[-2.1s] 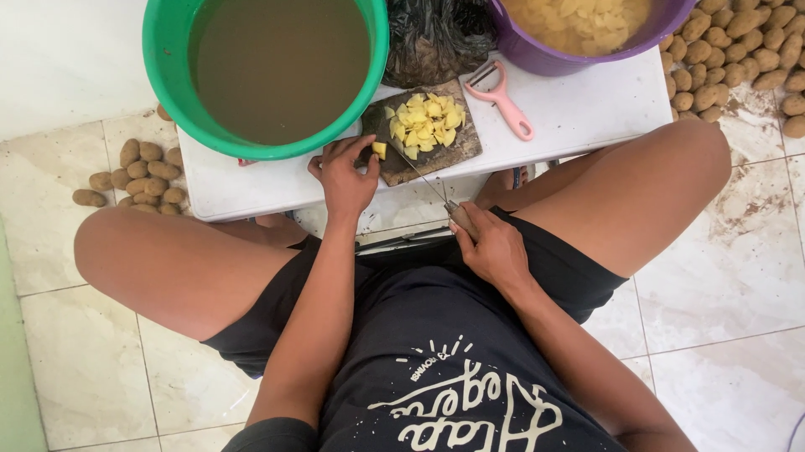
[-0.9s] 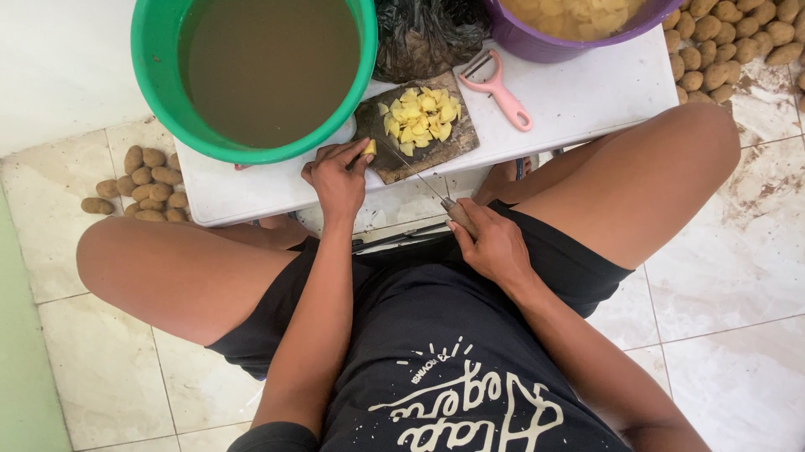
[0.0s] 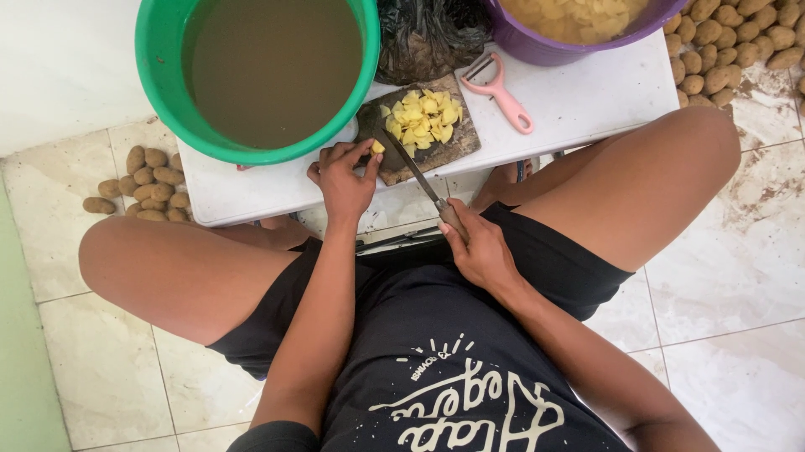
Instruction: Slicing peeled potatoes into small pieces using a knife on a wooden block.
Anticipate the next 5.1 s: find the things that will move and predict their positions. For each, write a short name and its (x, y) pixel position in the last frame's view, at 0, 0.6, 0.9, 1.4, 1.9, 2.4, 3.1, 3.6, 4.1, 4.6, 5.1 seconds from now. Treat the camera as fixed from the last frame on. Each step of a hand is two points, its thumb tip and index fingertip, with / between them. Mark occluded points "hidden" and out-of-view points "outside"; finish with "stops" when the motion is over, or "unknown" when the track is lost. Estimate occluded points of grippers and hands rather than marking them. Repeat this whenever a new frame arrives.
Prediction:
kitchen knife with gray handle: (425, 186) (410, 186) (410, 185) (399, 172) (424, 195) (415, 188) (421, 189) (413, 189) (418, 191) stops
right hand: (445, 226)/(450, 198) (430, 226)/(433, 197) (431, 228)/(435, 199) (417, 211)/(422, 184) (443, 239)/(450, 213) (435, 229)/(441, 199) (440, 230)/(446, 200) (434, 232)/(436, 202) (440, 234)/(442, 205) stops

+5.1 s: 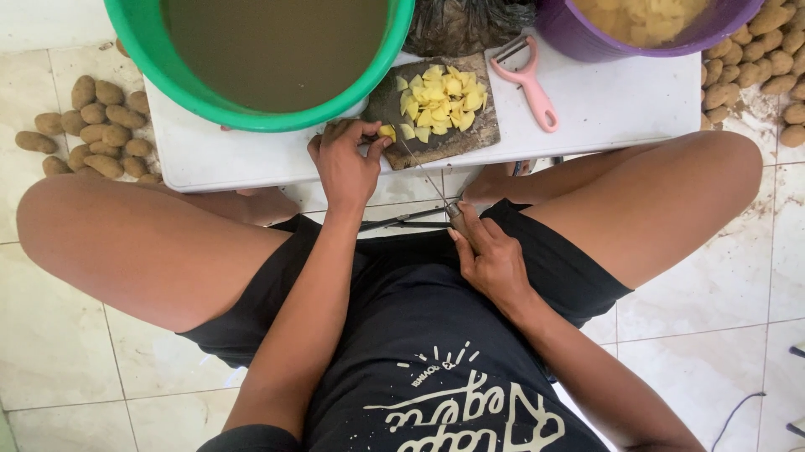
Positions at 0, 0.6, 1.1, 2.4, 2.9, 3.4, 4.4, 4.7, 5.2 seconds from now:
right hand: (453, 232)/(458, 203) (455, 228)/(459, 200) (446, 224)/(448, 194) (447, 217)/(450, 188) (446, 213)/(448, 185) (460, 222)/(462, 192) (450, 219)/(454, 192) (453, 218)/(453, 189) (447, 211)/(449, 183)

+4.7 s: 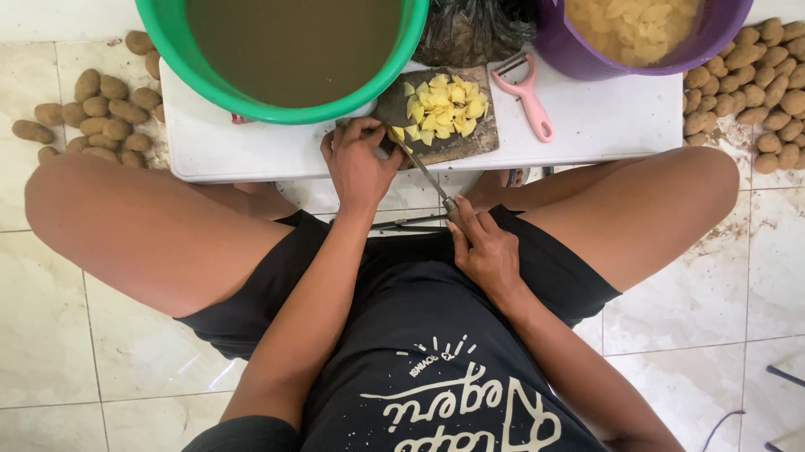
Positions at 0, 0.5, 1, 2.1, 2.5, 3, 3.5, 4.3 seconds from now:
right hand: (451, 221)/(453, 193) (446, 215)/(449, 188) (453, 217)/(457, 186) (454, 221)/(456, 190) (447, 210)/(448, 182) (453, 225)/(457, 197) (451, 223)/(453, 195) (462, 226)/(470, 203)

